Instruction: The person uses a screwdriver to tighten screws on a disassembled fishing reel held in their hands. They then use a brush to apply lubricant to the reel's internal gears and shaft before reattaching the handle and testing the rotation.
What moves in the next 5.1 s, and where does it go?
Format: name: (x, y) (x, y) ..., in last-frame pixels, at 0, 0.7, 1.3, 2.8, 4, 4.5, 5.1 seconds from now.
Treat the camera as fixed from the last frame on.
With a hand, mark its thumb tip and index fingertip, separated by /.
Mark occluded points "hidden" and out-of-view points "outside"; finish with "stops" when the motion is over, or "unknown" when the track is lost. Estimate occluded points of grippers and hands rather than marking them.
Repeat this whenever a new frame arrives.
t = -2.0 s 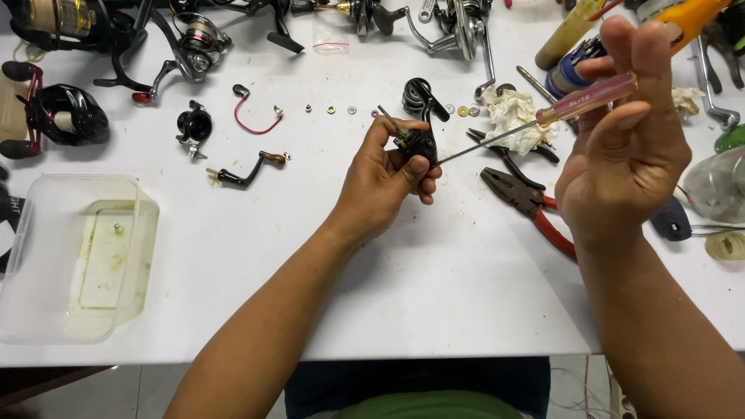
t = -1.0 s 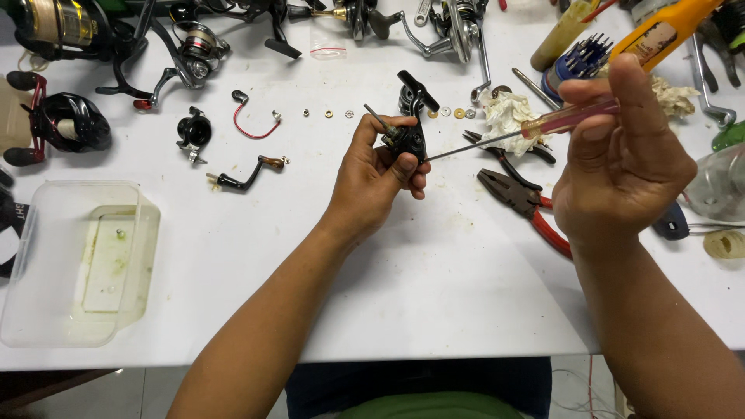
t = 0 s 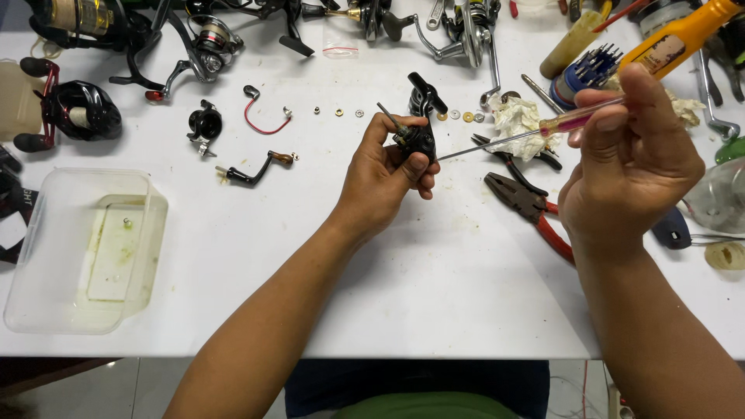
black fishing reel body: (417, 139) (416, 138) (419, 141) (425, 150) (424, 148) (437, 164) (447, 173)
pink-handled screwdriver: (547, 127) (547, 125) (548, 130) (557, 113) (552, 116) (604, 133) (507, 181)
left hand: (427, 153)/(421, 128) (426, 151)/(422, 128) (426, 154)/(423, 130) (425, 155)/(434, 152) (429, 159)/(434, 153) (434, 142)/(435, 186) (425, 138)/(469, 198)
right hand: (606, 105)/(631, 70) (614, 104)/(649, 55) (618, 106)/(633, 66) (616, 76)/(614, 54) (603, 72)/(597, 67) (649, 70)/(635, 47) (463, 190)/(468, 166)

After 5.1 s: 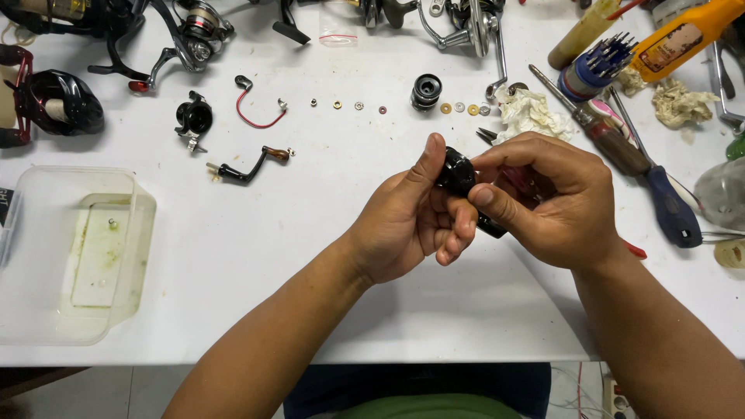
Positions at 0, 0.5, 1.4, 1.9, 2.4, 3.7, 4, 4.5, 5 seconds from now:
black fishing reel body: (456, 172) (404, 131) (115, 81) (359, 101) (417, 122) (446, 158) (436, 153) (448, 147) (449, 147)
pink-handled screwdriver: (520, 182) hidden hidden hidden hidden (656, 109) (658, 151) (671, 179) (674, 182)
crumpled white tissue: (531, 116) (531, 116) (562, 96) (628, 61) (569, 126) (579, 138) stops
left hand: (434, 136)/(479, 199) (378, 105)/(425, 138) (29, 90)/(136, 59) (331, 92)/(371, 85) (412, 139)/(421, 91) (437, 164)/(457, 139) (424, 160)/(451, 142) (426, 144)/(467, 160) (427, 141)/(463, 157)
right hand: (473, 191)/(478, 164) (592, 94)/(579, 79) (601, 79)/(598, 73) (688, 46)/(695, 42) (540, 128)/(545, 116) (685, 105)/outside (692, 154)/(711, 124) (679, 187)/(705, 154) (697, 205)/(713, 161)

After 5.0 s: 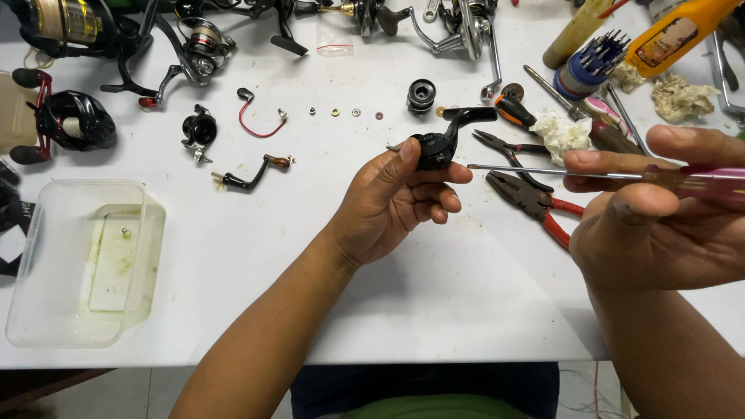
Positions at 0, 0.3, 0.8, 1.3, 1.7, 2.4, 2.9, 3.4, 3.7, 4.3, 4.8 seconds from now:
black fishing reel body: (434, 149) (433, 150) (426, 148) (419, 135) (422, 136) (417, 134) (442, 153) (454, 174) (457, 174) (459, 178) (461, 187)
pink-handled screwdriver: (646, 177) (645, 177) (637, 181) (598, 189) (591, 198) (596, 194) (631, 190) (634, 208) (656, 190) (661, 201) (661, 201)
left hand: (412, 144)/(450, 159) (419, 147)/(444, 156) (425, 162)/(410, 161) (415, 154)/(408, 131) (407, 141)/(435, 144) (401, 138)/(436, 136) (447, 177)/(446, 152) (462, 194)/(445, 155) (459, 198)/(450, 158) (452, 191)/(466, 183) (463, 209)/(466, 173)
right hand: (663, 198)/(686, 155) (665, 201)/(689, 157) (643, 199)/(643, 165) (599, 205)/(700, 153) (586, 213)/(636, 161) (589, 199)/(596, 172) (647, 215)/(707, 170) (634, 239)/outside (680, 215)/(718, 175) (681, 222)/(721, 176) (683, 231)/(710, 172)

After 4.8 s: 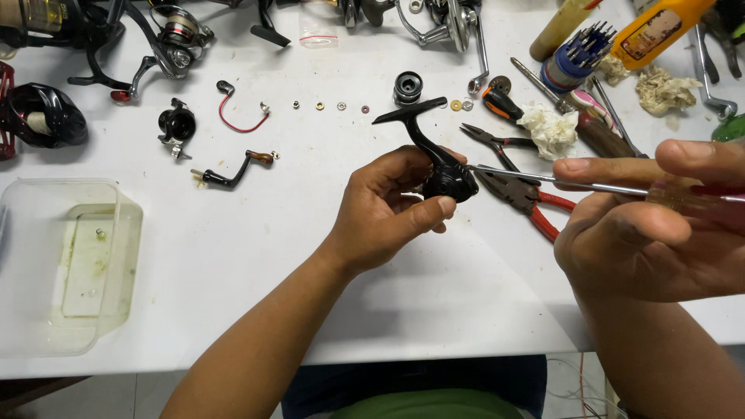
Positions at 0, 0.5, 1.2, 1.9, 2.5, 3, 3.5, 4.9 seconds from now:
black fishing reel body: (449, 182) (438, 174) (434, 168) (434, 164) (431, 164) (414, 149) (406, 147) (404, 142)
pink-handled screwdriver: (650, 194) (598, 193) (625, 176) (614, 204) (560, 228) (539, 219) (522, 209) (519, 221)
left hand: (451, 204)/(454, 167) (453, 190)/(441, 161) (438, 184)/(450, 147) (440, 179)/(440, 146) (450, 188)/(432, 149) (429, 170)/(414, 138) (420, 165)/(409, 132) (410, 154)/(406, 123)
right hand: (673, 224)/(698, 164) (598, 218)/outside (652, 200)/(705, 155) (611, 224)/outside (526, 246)/(665, 292) (631, 293)/(564, 210) (534, 230)/(597, 256) (542, 241)/(627, 260)

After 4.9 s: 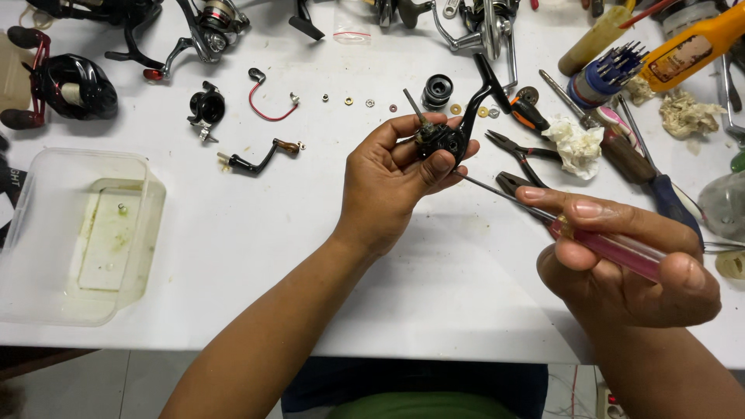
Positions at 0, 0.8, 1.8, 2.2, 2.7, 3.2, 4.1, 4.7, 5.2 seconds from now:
black fishing reel body: (441, 141) (438, 144) (437, 131) (453, 153) (454, 150) (459, 152) (452, 144) (445, 139) (448, 137)
pink-handled screwdriver: (561, 225) (533, 226) (600, 234) (576, 230) (604, 232) (590, 241) (562, 226) (559, 199) (704, 163)
left hand: (449, 153)/(443, 123) (443, 154)/(432, 132) (451, 145)/(435, 111) (470, 167)/(460, 122) (470, 173)/(461, 112) (474, 179)/(467, 117) (465, 166)/(455, 116) (459, 161)/(446, 113) (459, 162)/(446, 113)
right hand: (579, 247)/(680, 266) (524, 250)/(587, 274) (628, 249)/(722, 271) (592, 253)/(673, 285) (661, 266)/(654, 241) (615, 259)/(699, 294) (554, 243)/(626, 269) (539, 219)/(618, 220) outside/(723, 159)

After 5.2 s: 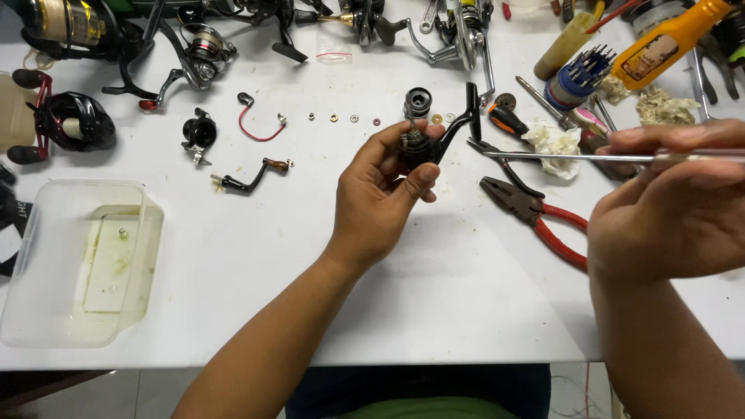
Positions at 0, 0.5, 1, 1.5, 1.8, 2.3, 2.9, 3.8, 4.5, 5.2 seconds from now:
black fishing reel body: (420, 147) (406, 146) (415, 153) (435, 176) (437, 175) (442, 173) (465, 161) (509, 121) (555, 93) (524, 124)
pink-handled screwdriver: (658, 157) (485, 145) (484, 171) stops
black reel crank handle with brown knob: (257, 178) (257, 178) (257, 178) (257, 178) (257, 178) (257, 178) (257, 178) (260, 144) (430, 171) (436, 194)
left hand: (432, 170)/(417, 124) (414, 161)/(405, 130) (421, 166)/(427, 131) (419, 186)/(447, 153) (430, 186)/(451, 148) (434, 187)/(451, 138) (450, 188)/(443, 120) (253, 149)/(251, 149) (424, 166)/(440, 137) (431, 199)/(444, 139)
right hand: (702, 135)/(675, 152) (467, 149)/(468, 122) (509, 116)/(490, 109) (531, 216)/(473, 205) (542, 204)/(478, 203) (560, 165)/(506, 230) (553, 179)/(545, 221) (612, 117)/(585, 176) (467, 199)/(483, 168) (457, 222)/(465, 205)

